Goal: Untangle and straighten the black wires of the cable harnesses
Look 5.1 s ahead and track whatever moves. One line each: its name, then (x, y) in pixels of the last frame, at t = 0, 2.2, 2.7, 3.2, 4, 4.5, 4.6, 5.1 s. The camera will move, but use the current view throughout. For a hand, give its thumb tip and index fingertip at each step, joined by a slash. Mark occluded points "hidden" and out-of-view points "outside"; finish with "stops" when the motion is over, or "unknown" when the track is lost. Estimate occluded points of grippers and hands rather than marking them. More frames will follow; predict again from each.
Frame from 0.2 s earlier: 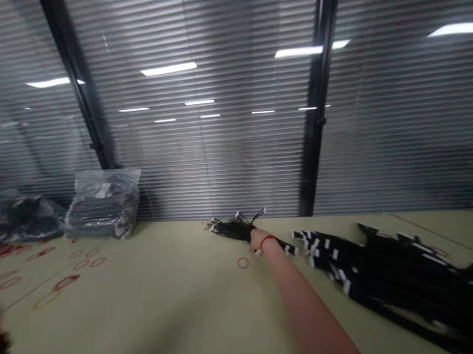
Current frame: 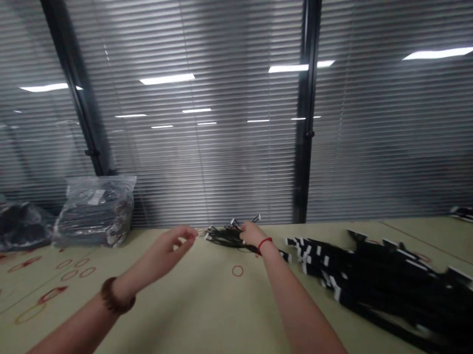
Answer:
black wire harness with white connectors: (240, 232) (161, 241) (124, 269) (142, 251) (149, 243) (184, 218) (190, 211) (192, 215)
left hand: (191, 238)/(193, 235) (126, 249)/(125, 261) unknown
right hand: (234, 229)/(238, 228) (174, 221)/(176, 224) (138, 232)/(140, 250) (167, 208)/(178, 215) (169, 207)/(178, 217) (223, 189)/(215, 196) (228, 190)/(216, 195) (241, 187)/(235, 195)

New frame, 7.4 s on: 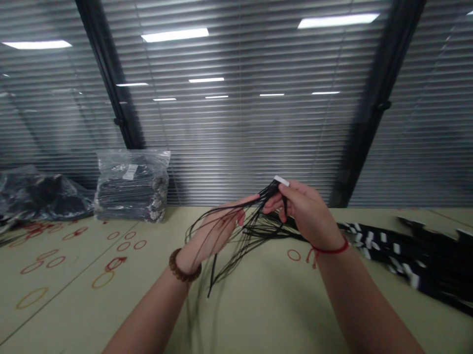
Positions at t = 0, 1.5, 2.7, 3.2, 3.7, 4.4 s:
black wire harness with white connectors: (244, 216) (263, 230) (278, 209) (276, 227) (238, 223) (263, 224)
right hand: (276, 181)/(271, 194) (267, 204)/(266, 206) (289, 185)/(289, 190) (264, 211)/(258, 193) (220, 257)/(214, 261) (270, 211)/(270, 219)

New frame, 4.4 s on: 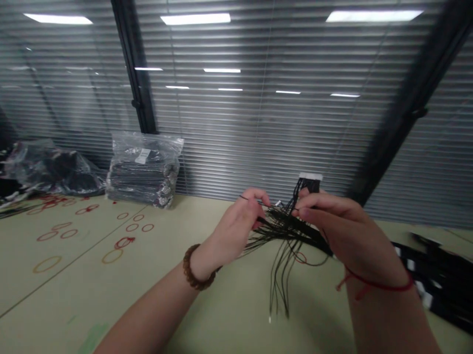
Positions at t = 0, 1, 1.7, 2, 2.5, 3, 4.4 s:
black wire harness with white connectors: (287, 221) (278, 216) (273, 262) (275, 262) (257, 257) (242, 236) (241, 206)
left hand: (263, 202)/(271, 209) (233, 194)/(236, 194) (279, 237)/(283, 224) (274, 213)/(289, 223) (257, 196)/(259, 206) (215, 171)/(215, 181) (193, 168)/(192, 178)
right hand: (296, 209)/(294, 217) (311, 214)/(305, 216) (283, 224)/(295, 201) (287, 224)/(287, 202) (265, 231)/(271, 216) (291, 211)/(289, 220) (326, 187)/(316, 186)

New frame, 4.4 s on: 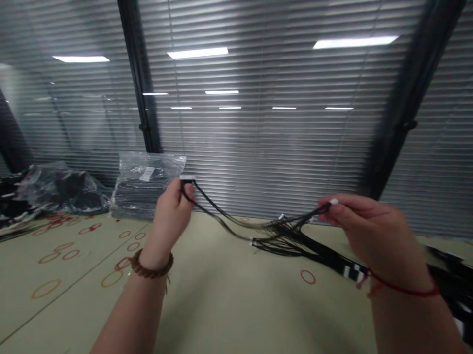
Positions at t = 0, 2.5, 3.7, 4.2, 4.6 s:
black wire harness with white connectors: (240, 224) (279, 330) (261, 321) (260, 316) (259, 315)
left hand: (194, 188)/(193, 197) (256, 273)/(259, 269) (255, 313)/(256, 317) (255, 311)/(255, 308) (256, 310)/(255, 306)

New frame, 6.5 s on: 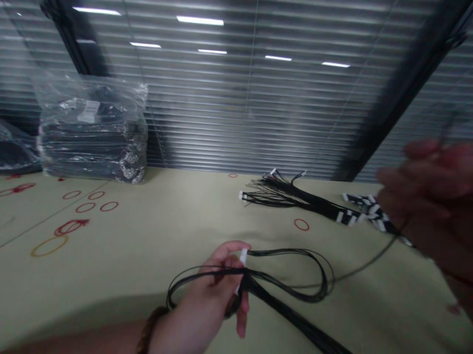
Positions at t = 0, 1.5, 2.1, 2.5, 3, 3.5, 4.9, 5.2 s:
black wire harness with white connectors: (259, 283) (256, 294) (249, 281) (252, 288) (256, 283) (256, 282) (256, 297) (259, 304)
left hand: (249, 256)/(248, 251) (256, 267)/(256, 268) (250, 260)/(246, 256) (257, 268)/(252, 264) (254, 268)/(251, 259) (252, 263)/(250, 258) (250, 278)/(257, 270) (256, 286)/(259, 281)
right hand: (425, 154)/(371, 199) (272, 269)/(271, 285) (275, 283)/(274, 308) (273, 284)/(266, 296) (382, 219)/(369, 239) (315, 238)/(323, 256) (262, 275)/(268, 278) (265, 277)/(266, 290)

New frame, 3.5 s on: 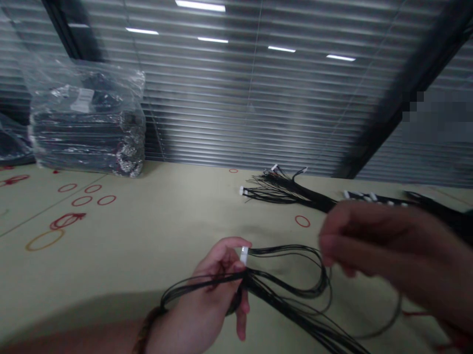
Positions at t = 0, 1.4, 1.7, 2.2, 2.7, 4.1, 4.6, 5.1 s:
black wire harness with white connectors: (259, 280) (258, 296) (261, 302) (256, 291) (253, 277) (250, 288) (257, 283) (258, 283)
left hand: (254, 260)/(252, 255) (252, 276)/(259, 267) (258, 284)/(261, 278) (260, 271)/(260, 267) (248, 254)/(248, 250) (259, 269)/(255, 264) (250, 263)/(253, 259) (254, 262)/(254, 257)
right hand: (323, 236)/(329, 254) (265, 273)/(271, 276) (268, 275)/(268, 288) (273, 220)/(280, 223) (310, 286)/(325, 316) (262, 288)/(265, 305) (458, 194)/(401, 257) (379, 192)/(351, 234)

